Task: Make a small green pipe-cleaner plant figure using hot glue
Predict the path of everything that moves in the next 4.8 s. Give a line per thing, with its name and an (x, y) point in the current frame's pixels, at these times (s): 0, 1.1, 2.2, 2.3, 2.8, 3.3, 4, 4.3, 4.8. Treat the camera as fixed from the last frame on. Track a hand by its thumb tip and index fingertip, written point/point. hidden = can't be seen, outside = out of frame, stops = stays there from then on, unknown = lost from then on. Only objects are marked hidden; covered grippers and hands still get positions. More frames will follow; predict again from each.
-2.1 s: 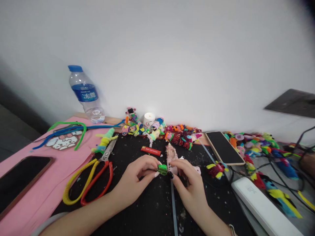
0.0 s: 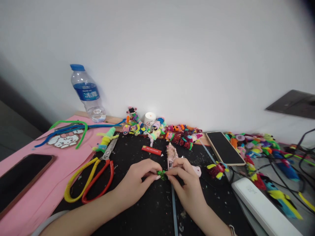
left hand: (156, 175)/(162, 175) (160, 176)/(162, 168) (160, 176)/(162, 169) (159, 177)/(162, 170) (160, 177)/(162, 173) (162, 178)/(161, 176) (161, 177)/(163, 171) (161, 177)/(163, 177) (163, 179)/(162, 176)
right hand: (171, 174)/(166, 176) (169, 177)/(164, 168) (171, 177)/(166, 169) (171, 177)/(166, 171) (170, 177)/(164, 173) (169, 177)/(164, 175) (170, 177)/(165, 171) stops

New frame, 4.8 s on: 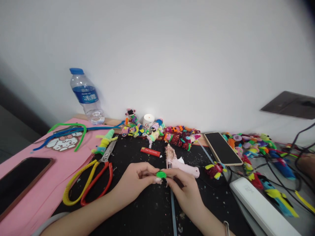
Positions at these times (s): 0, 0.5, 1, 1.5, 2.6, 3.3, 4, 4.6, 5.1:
small green pipe-cleaner coil: (161, 175) (161, 172) (160, 173) (160, 172) (160, 174) (160, 172) (153, 158) (152, 165) (152, 165)
left hand: (161, 179)/(160, 177) (161, 175)/(160, 172) (160, 177)/(161, 173) (161, 177)/(162, 174) (161, 178)/(160, 175) (159, 176)/(159, 169) (151, 161)/(154, 156) (134, 145)/(134, 145) (99, 132)/(95, 140)
right hand: (167, 178)/(161, 173) (167, 178)/(161, 170) (168, 178)/(161, 171) (167, 178)/(161, 173) (167, 179)/(161, 174) (166, 181)/(162, 168) (176, 171)/(170, 166) stops

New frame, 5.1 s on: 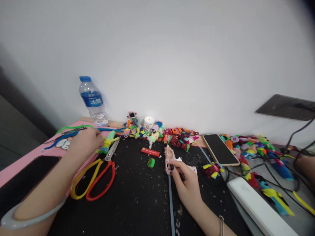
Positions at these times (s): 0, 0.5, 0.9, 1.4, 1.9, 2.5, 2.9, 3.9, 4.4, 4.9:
long green pipe cleaner: (80, 127) (126, 124) (146, 161) (161, 184) (137, 178) (181, 184) (182, 165) (190, 160) (191, 173) (180, 160)
left hand: (103, 133)/(99, 141) (133, 140)/(136, 135) (151, 185)/(163, 189) (142, 148)/(150, 159) (138, 142)/(143, 144) (151, 154)/(149, 165) (153, 159)/(150, 169) (150, 170)/(155, 163) (156, 172)/(155, 164) (154, 172)/(157, 164)
right hand: (173, 169)/(168, 165) (174, 170)/(168, 165) (165, 182)/(159, 167) (166, 187)/(163, 183) (173, 168)/(168, 160) (166, 177)/(159, 177) (166, 175)/(162, 169) (167, 170)/(173, 172) (167, 173)/(164, 169) (166, 172)/(165, 171)

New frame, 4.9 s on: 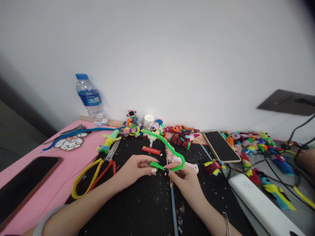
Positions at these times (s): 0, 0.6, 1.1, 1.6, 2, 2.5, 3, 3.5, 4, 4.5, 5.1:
small green pipe-cleaner coil: (154, 167) (154, 169) (155, 169) (154, 167) (154, 165) (154, 165) (155, 164) (155, 164) (155, 165) (155, 167) (160, 168)
long green pipe cleaner: (182, 159) (177, 164) (183, 185) (179, 175) (177, 167) (176, 163) (178, 161) (179, 159) (179, 157) (180, 157) (190, 154)
left hand: (156, 171)/(158, 163) (156, 166)/(159, 164) (155, 169)/(157, 165) (154, 160)/(157, 161) (157, 166)/(157, 162) (156, 169)/(156, 163) (157, 169)/(156, 159) (158, 169)/(156, 161) (157, 170)/(156, 161) (157, 173)/(157, 163) (159, 172)/(160, 164)
right hand: (167, 171)/(166, 169) (167, 171)/(166, 171) (167, 170)/(167, 172) (168, 170)/(170, 173) (166, 171)/(167, 176) (165, 173)/(167, 178) (164, 174)/(166, 179) (164, 175)/(166, 179) (164, 178)/(165, 181) (162, 180)/(163, 186) (169, 169)/(173, 174)

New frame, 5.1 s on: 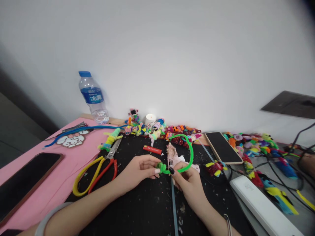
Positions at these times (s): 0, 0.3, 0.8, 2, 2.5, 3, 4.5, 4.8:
small green pipe-cleaner coil: (161, 168) (153, 162) stops
long green pipe cleaner: (191, 155) (193, 154) (186, 157) (172, 168) (178, 167) (190, 168) (191, 165) (188, 165)
left hand: (160, 171)/(161, 164) (154, 164)/(156, 153) (159, 179)/(157, 184) (166, 209)/(156, 204) (165, 193)/(153, 195) (166, 197)/(155, 195) (163, 181)/(160, 174) (163, 182)/(161, 182)
right hand: (170, 169)/(174, 174) (174, 166)/(175, 173) (165, 177)/(168, 183) (165, 182)/(169, 192) (166, 183)/(169, 192) (168, 180)/(175, 188) (166, 177)/(175, 190) (166, 177)/(175, 190)

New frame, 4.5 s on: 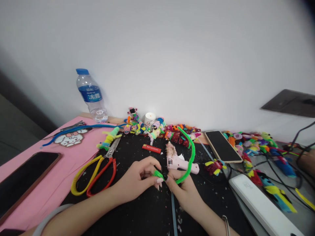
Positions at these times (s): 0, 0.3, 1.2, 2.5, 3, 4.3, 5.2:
small green pipe-cleaner coil: (152, 161) (152, 161) (152, 161) (152, 161) (152, 161) (152, 161) (161, 168)
long green pipe cleaner: (190, 164) (188, 164) (191, 161) (201, 163) (199, 166) (185, 158) (190, 155)
left hand: (162, 180)/(159, 173) (162, 181)/(161, 181) (161, 179)/(162, 171) (163, 176)/(154, 182) (165, 203)/(154, 206) (164, 184)/(161, 192) (161, 164)/(163, 163)
right hand: (165, 176)/(175, 189) (165, 176)/(174, 189) (169, 171)/(176, 187) (166, 175)/(168, 190) (162, 181)/(167, 197) (167, 176)/(169, 189) (173, 168)/(170, 180)

